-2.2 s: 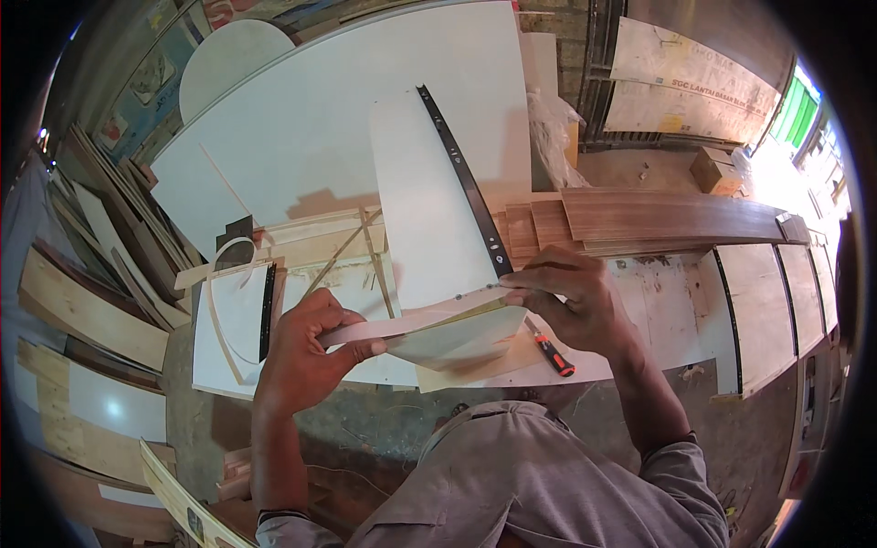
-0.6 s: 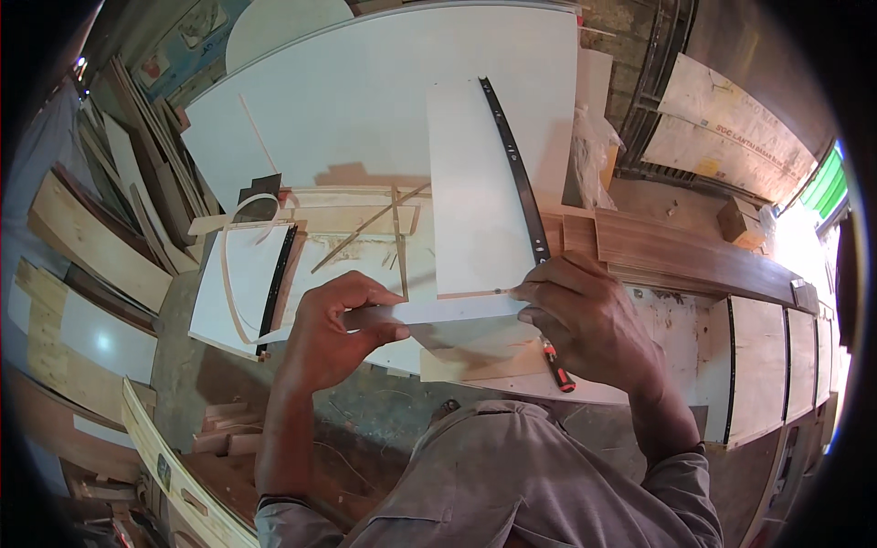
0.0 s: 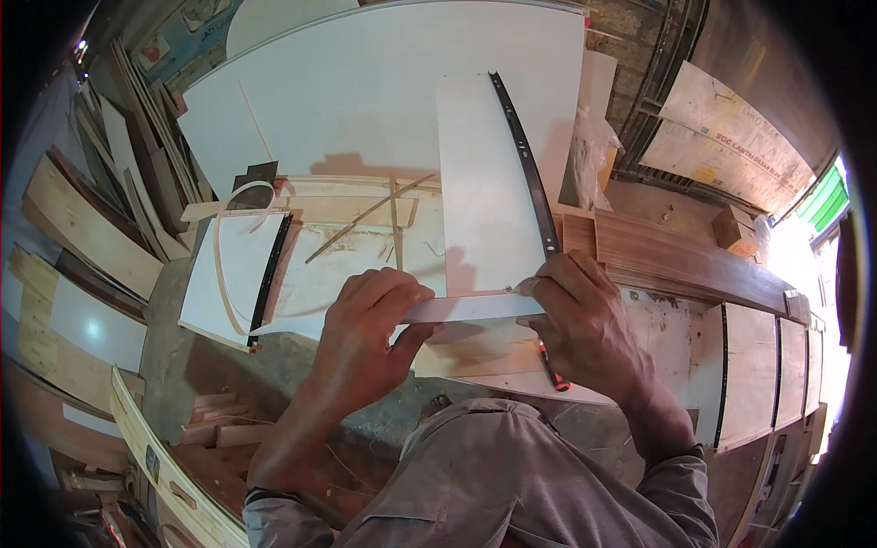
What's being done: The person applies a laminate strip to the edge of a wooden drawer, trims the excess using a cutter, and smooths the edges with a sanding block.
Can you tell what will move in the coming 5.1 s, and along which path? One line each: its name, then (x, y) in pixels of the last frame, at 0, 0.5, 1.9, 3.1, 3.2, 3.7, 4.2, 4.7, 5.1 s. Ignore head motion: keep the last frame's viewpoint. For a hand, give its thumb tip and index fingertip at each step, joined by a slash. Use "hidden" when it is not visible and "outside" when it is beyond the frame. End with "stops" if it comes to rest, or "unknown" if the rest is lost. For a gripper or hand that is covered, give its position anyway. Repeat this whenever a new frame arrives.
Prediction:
white wooden drawer with black slide rail: (491, 236) (491, 233) (512, 210) (532, 204) (529, 205) (505, 205) (498, 238) (488, 242) (462, 235)
long white laminate strip: (308, 323) (307, 321) (407, 309) (469, 291) (467, 294) (414, 308) (326, 341) (336, 309) (341, 310)
left hand: (429, 329)/(424, 296) (433, 329)/(423, 298) (524, 321)/(537, 290) (515, 328)/(529, 306) (514, 331)/(527, 308) (519, 324)/(497, 297) (498, 333)/(425, 309) (394, 301)/(428, 309) (409, 307)/(435, 308)
right hand: (533, 323)/(531, 295) (534, 322)/(530, 292) (568, 331)/(574, 288) (563, 310)/(560, 297) (552, 313)/(559, 303) (553, 304)/(565, 300) (562, 291)/(571, 280) (564, 305)/(562, 275) (510, 304)/(531, 283)

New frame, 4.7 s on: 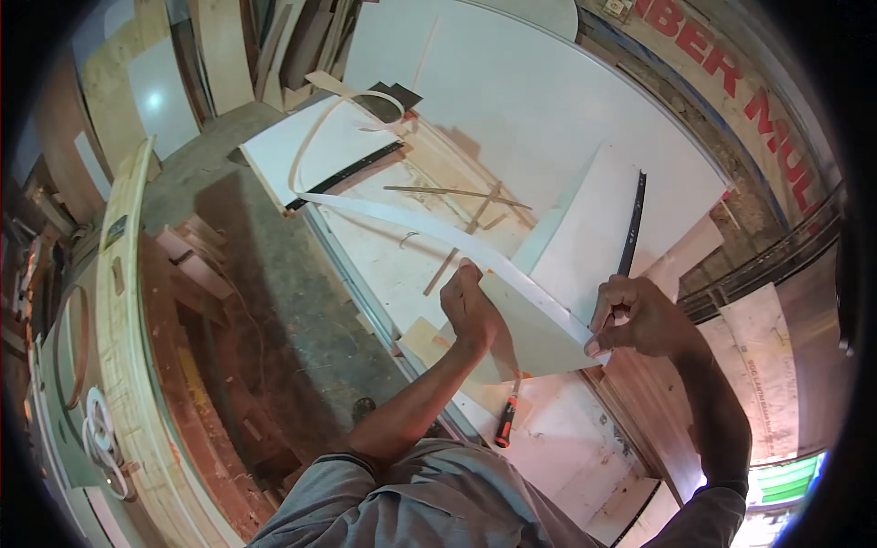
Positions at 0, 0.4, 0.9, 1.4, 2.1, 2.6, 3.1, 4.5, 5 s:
white wooden drawer with black slide rail: (569, 274) (555, 255) (563, 228) (583, 245) (580, 302) (575, 259) (496, 196) (580, 319) (576, 315)
long white laminate strip: (425, 226) (421, 233) (422, 228) (437, 229) (594, 166) (640, 160) (583, 214) (598, 317) (600, 312)
red and black cutter: (507, 418) (507, 418) (507, 418) (507, 418) (507, 418) (507, 418) (507, 418) (513, 413) (473, 399)
left hand: (460, 263)/(477, 290) (468, 275)/(482, 294) (470, 278)/(493, 286) (458, 271)/(477, 286) (429, 269)/(441, 282) (413, 129)/(428, 139) (463, 46)/(459, 70) (547, 337)/(538, 299) (550, 339)/(541, 301)
right hand: (590, 357)/(602, 336) (557, 326)/(581, 323) (506, 279)/(532, 281) (505, 302)/(521, 272) (655, 299)/(670, 297) (689, 313)/(684, 321) (546, 358)/(526, 349) (498, 419)/(506, 418) (462, 397)/(460, 405)

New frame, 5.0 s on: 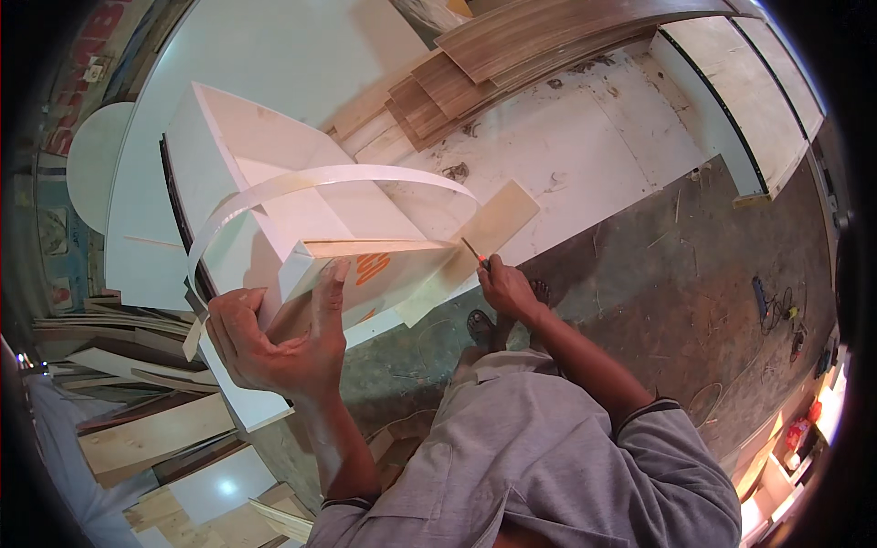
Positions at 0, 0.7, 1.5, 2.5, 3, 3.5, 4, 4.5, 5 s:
white wooden drawer with black slide rail: (302, 226) (304, 218) (321, 208) (317, 208) (315, 213) (271, 254) (240, 275) (266, 266) (286, 260)
long white laminate strip: (302, 179) (315, 178) (340, 173) (342, 173) (309, 155) (239, 205) (202, 273) (209, 274) (211, 284)
red and black cutter: (482, 262) (471, 259) (478, 255) (476, 261) (492, 266) (476, 237) (454, 335) hidden hidden
left hand: (338, 263)/(270, 306) (342, 275)/(272, 308) (328, 274)/(268, 314) (332, 277)/(267, 316) (335, 268)/(267, 306) (324, 283)/(265, 287) (323, 292)/(285, 254) (324, 274)/(323, 240) (345, 273)/(352, 232)
right hand: (479, 270)/(492, 270) (469, 268)/(479, 265) (473, 266)/(486, 262) (479, 275)/(484, 273) (490, 282)/(499, 274) (481, 259)/(488, 235) (470, 322)/(479, 314) (428, 307)/(433, 298) (439, 301)/(443, 293)

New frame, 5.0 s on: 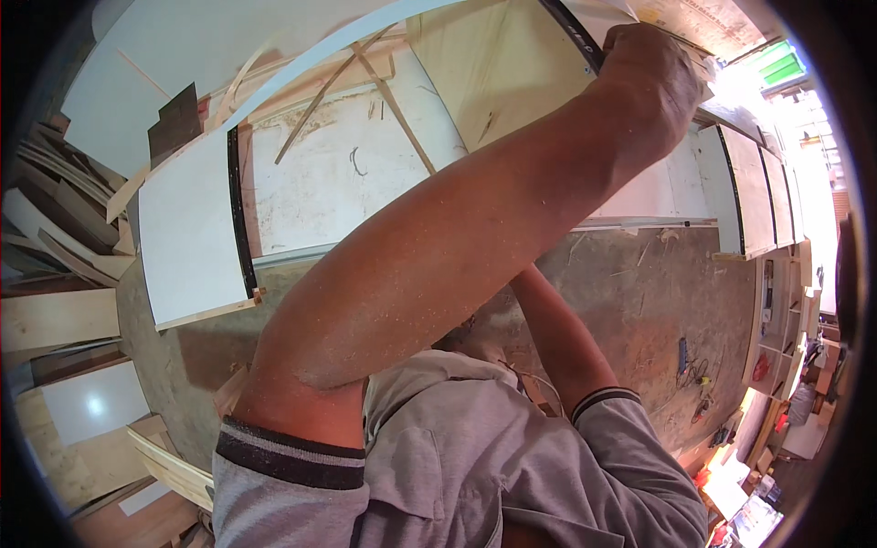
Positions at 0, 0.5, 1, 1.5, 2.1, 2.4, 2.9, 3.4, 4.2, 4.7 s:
white wooden drawer with black slide rail: (514, 68) (525, 74) (516, 76) (511, 57) (551, 40) (608, 103) (605, 75) (579, 84) (602, 107) (597, 103)
long white laminate strip: (349, 33) (323, 50) (308, 60) (387, 14) outside outside outside outside outside hidden
red and black cutter: hidden hidden hidden hidden (557, 241) (552, 226) (534, 215) (534, 196) (531, 187) (522, 190)
left hand: (643, 115)/(656, 99) (646, 110)/(658, 95) (644, 105)/(655, 91) (636, 105)/(647, 89) (647, 104)/(638, 66) (686, 119)/(648, 69) (706, 114)/(678, 95) (691, 102)/(670, 88) (704, 109)/(683, 102) (705, 110)/(683, 103)
right hand: (486, 226)/(489, 222) (483, 223)/(487, 206) (496, 232)/(503, 224) (503, 239)/(512, 232) (559, 222)/(560, 224) (555, 210)/(551, 212) (549, 207)/(529, 211) (539, 194)/(521, 202) (540, 186)/(510, 193) (527, 190)/(498, 196)

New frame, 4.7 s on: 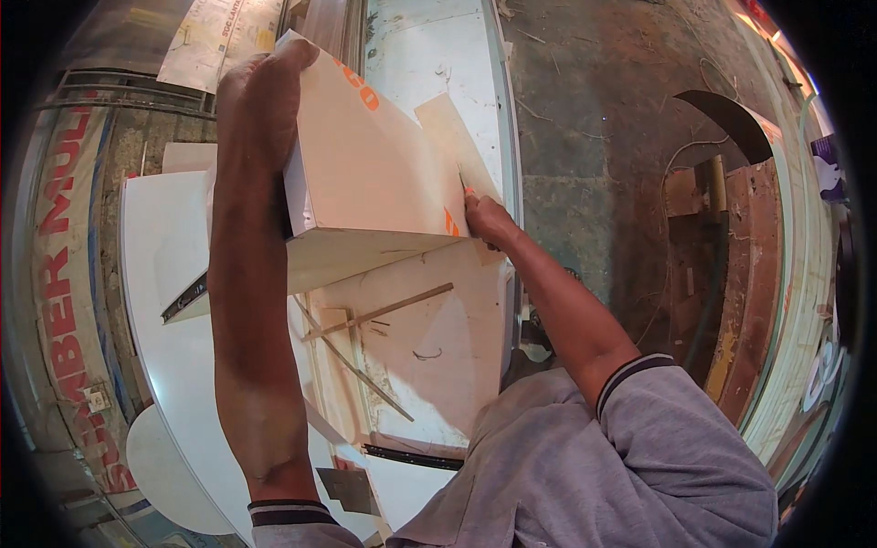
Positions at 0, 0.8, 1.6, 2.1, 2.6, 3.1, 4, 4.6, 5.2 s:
white wooden drawer with black slide rail: (343, 192) (347, 182) (339, 180) (340, 181) (331, 184) (330, 207) (330, 207) (302, 177) (299, 208)
long white laminate strip: hidden hidden hidden hidden hidden (200, 267) (39, 374) outside (406, 521)
red and black cutter: (469, 195) (486, 243) (480, 226) (488, 252) (506, 257) (528, 166) (472, 112) stops
left hand: (310, 45)/(318, 65) (314, 40)/(318, 59) (302, 45)/(306, 69) (310, 44)/(313, 68) (304, 44)/(304, 65) (204, 71)/(232, 82) unknown
right hand: (468, 191)/(475, 219) (486, 244)/(496, 258) (480, 229)/(489, 243) (487, 255)/(497, 263) (499, 255)/(509, 266) (506, 180)/(526, 174) (409, 109)/(408, 101) (400, 89)/(391, 93) (399, 79)/(386, 90)

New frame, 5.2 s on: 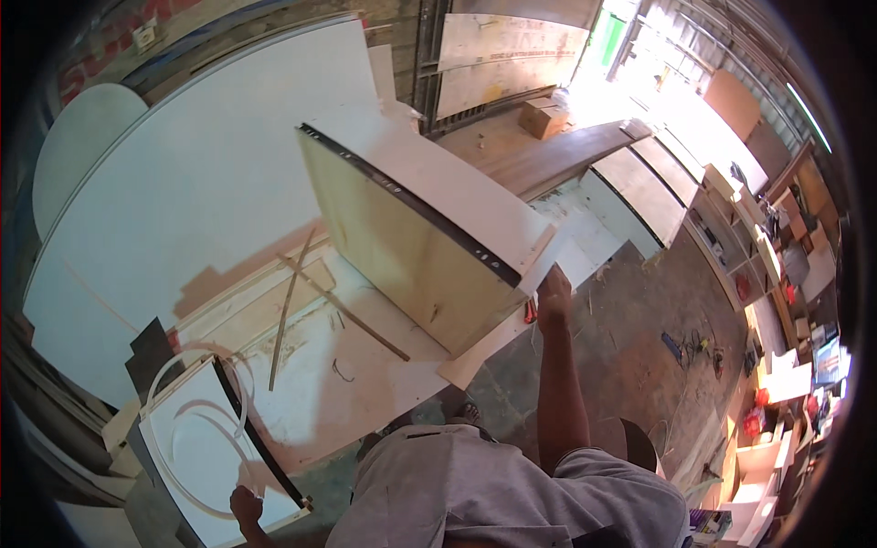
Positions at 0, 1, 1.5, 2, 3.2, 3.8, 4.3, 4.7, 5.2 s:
white wooden drawer with black slide rail: (432, 226) (457, 241) (485, 260) hidden (580, 417) (439, 238) (423, 211) stops
long white laminate strip: (158, 432) hidden hidden hidden hidden (194, 361) hidden hidden hidden
wooden sanding block: hidden hidden outside outside outside (604, 424) (535, 302) (535, 251) (588, 234)
left hand: (257, 499)/(248, 496) (497, 197)/(481, 174) (546, 227)/(541, 211) (602, 273)/(618, 237) (662, 419)/(639, 412) (512, 177)/(503, 167) (544, 234)/(542, 222) (538, 238)/(544, 219) (534, 236)/(540, 214)
right hand: (550, 264)/(536, 255) (562, 201)/(547, 212) (557, 373)/(557, 386) (468, 528)/(468, 528) outside (604, 406)/(623, 375) (545, 297)/(570, 280) (547, 258)/(576, 255) (586, 223)/(606, 223)

